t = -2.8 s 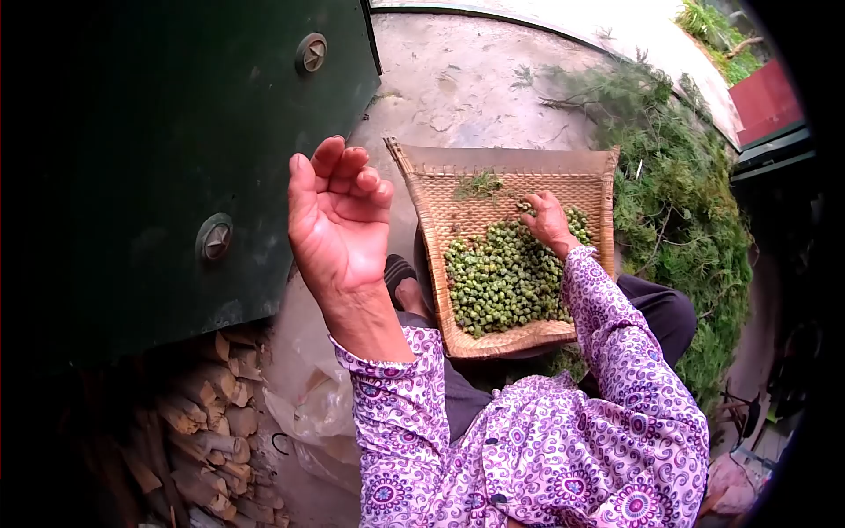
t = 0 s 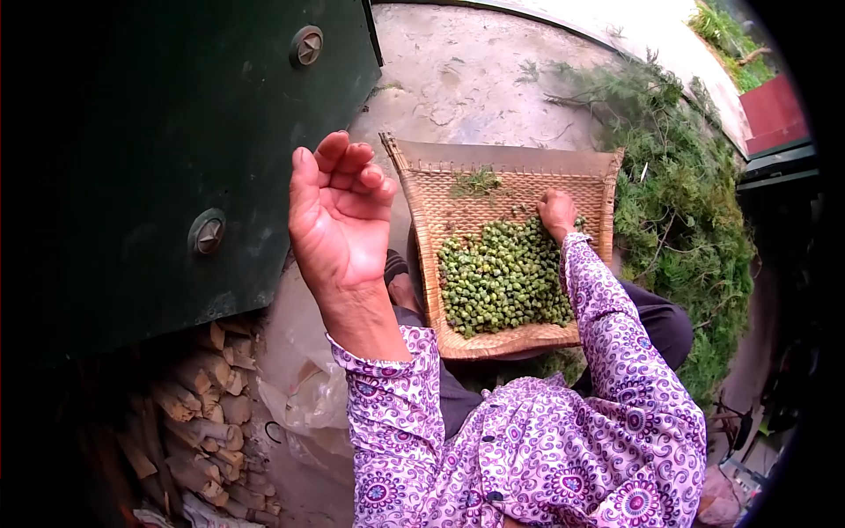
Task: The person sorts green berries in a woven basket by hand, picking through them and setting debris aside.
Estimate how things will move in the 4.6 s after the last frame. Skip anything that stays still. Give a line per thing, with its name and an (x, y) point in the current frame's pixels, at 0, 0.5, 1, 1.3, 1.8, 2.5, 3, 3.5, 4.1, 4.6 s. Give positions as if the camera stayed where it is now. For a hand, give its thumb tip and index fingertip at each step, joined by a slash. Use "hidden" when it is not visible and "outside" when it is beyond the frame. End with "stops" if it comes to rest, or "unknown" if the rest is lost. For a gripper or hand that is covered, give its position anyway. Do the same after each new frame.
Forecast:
right hand: (540, 202)/(543, 201) (533, 212)/(534, 209) (527, 211)/(535, 207) (530, 209)/(529, 210) (536, 194)/(540, 200) (537, 211)/(537, 211) (586, 150)/(583, 151) (561, 200)/(566, 200) (531, 193)/(535, 191) (512, 196)/(516, 196)

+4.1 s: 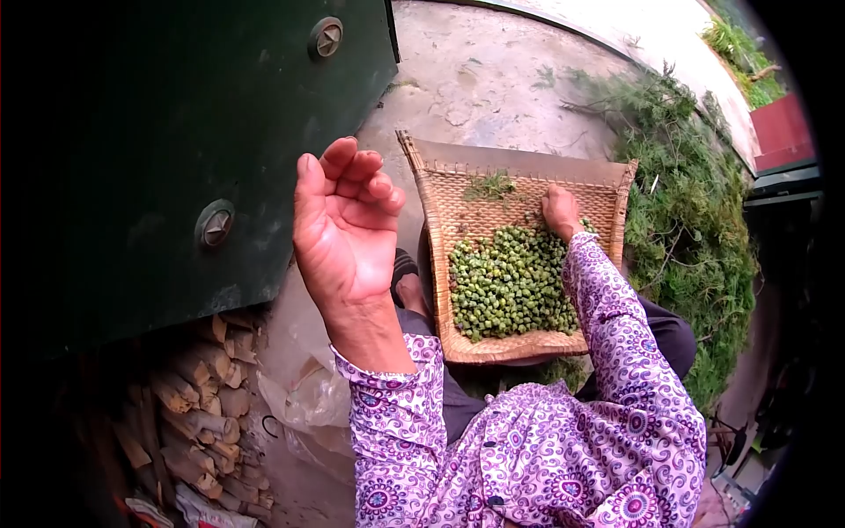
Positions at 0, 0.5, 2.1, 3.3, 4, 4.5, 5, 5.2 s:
right hand: (546, 198)/(550, 196) (527, 200)/(531, 200) (512, 194)/(510, 188) (475, 214)/(475, 210) (482, 242)/(477, 238) (475, 243)/(475, 241) (480, 234)/(484, 234) (495, 180)/(495, 173)

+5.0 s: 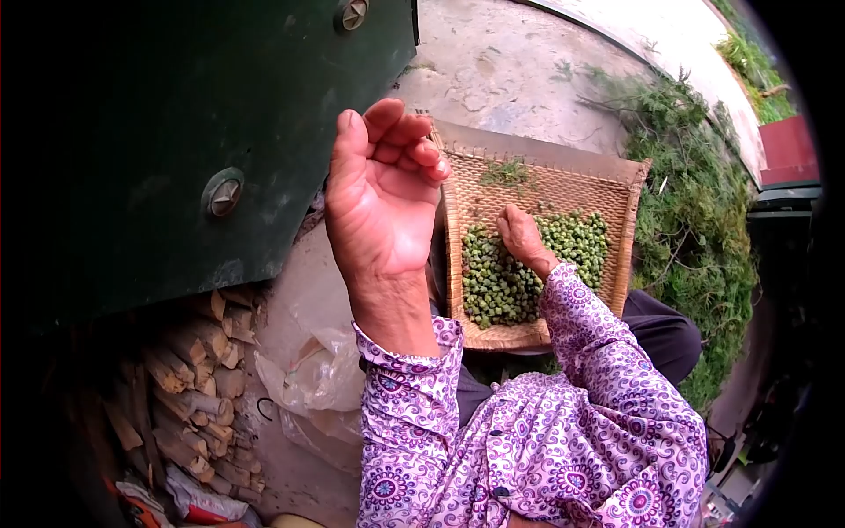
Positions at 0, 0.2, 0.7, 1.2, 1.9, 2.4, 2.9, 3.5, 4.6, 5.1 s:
small clump of green cypress sprigs: (506, 173) (506, 173) (506, 173) (506, 173) (506, 173) (506, 173) (506, 173) (496, 171) (521, 93) (521, 93)
right hand: (501, 219)/(504, 219) (520, 167)/(520, 160) (483, 216)/(488, 211) (480, 215)/(488, 215) (521, 174)/(521, 172) (526, 199)/(534, 187) (516, 172)/(530, 158) (486, 179)/(506, 162) (559, 133)/(557, 133) (548, 196)/(549, 193)

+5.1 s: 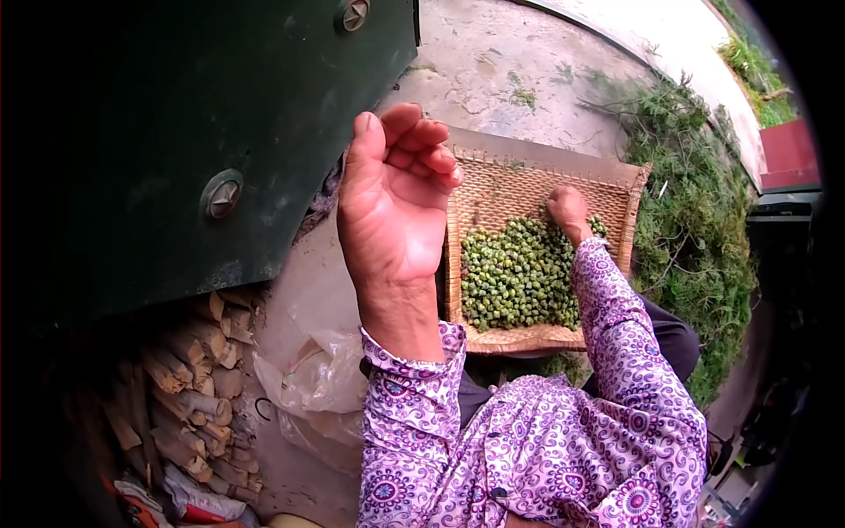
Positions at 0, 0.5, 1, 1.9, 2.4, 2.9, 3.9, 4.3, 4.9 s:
left hand: (353, 121)/(410, 109) (359, 118)/(417, 107) (357, 121)/(412, 109) (341, 125)/(395, 114) (615, 418)/(635, 393) unknown
right hand: (551, 199)/(552, 197) (554, 196)/(554, 195) (561, 205)/(563, 201) (626, 154)/(625, 148) (688, 258)/(692, 247) (694, 264)/(699, 254) (687, 267)/(690, 258) (689, 295)/(692, 288) (690, 295)/(695, 287)

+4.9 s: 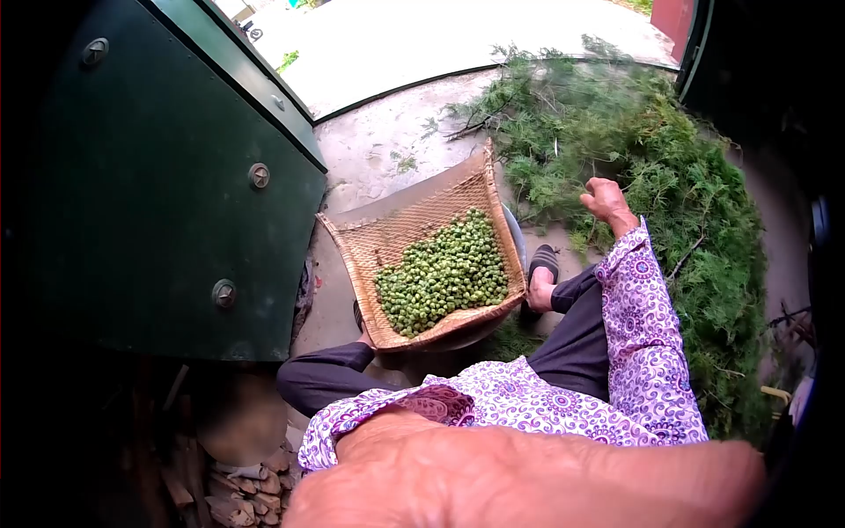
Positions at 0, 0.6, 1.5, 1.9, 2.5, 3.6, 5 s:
left hand: outside outside outside outside outside (214, 210)/(236, 193) (201, 244)/(207, 225)
right hand: (583, 196)/(588, 187) (584, 198)/(590, 188) (586, 199)/(590, 190) (583, 198)/(588, 188) (583, 200)/(590, 191) (477, 208)/(482, 200) (403, 228)/(402, 228)

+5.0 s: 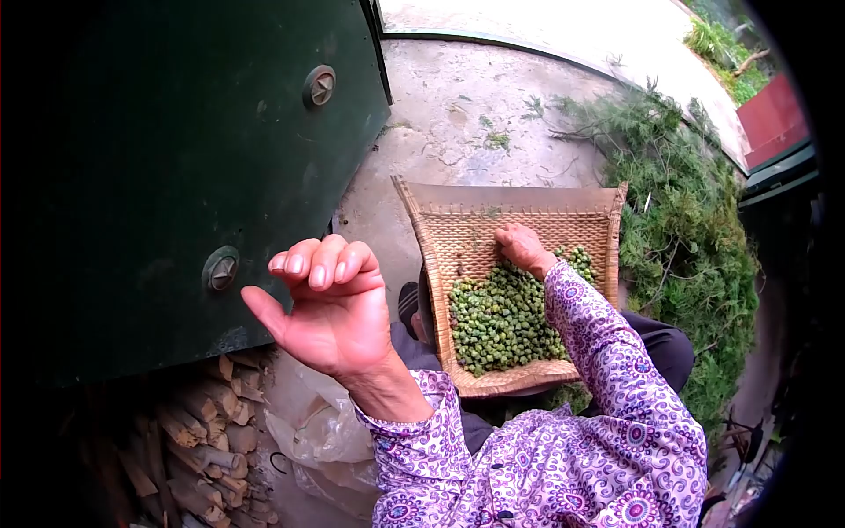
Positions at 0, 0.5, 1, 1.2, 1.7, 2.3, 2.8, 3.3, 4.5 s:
left hand: (238, 289)/(271, 267) (231, 289)/(262, 268) (223, 287)/(248, 264) (223, 282)/(249, 258) (224, 272)/(251, 245) (225, 261)/(251, 233) (224, 255)/(250, 225) unknown
right hand: (506, 244)/(504, 242) (510, 202)/(510, 199) (499, 220)/(502, 204) (498, 220)/(498, 204) (497, 213)/(497, 210) (491, 203)/(496, 199) (483, 213)/(487, 208) (474, 241)/(477, 223) (473, 246)/(478, 243)

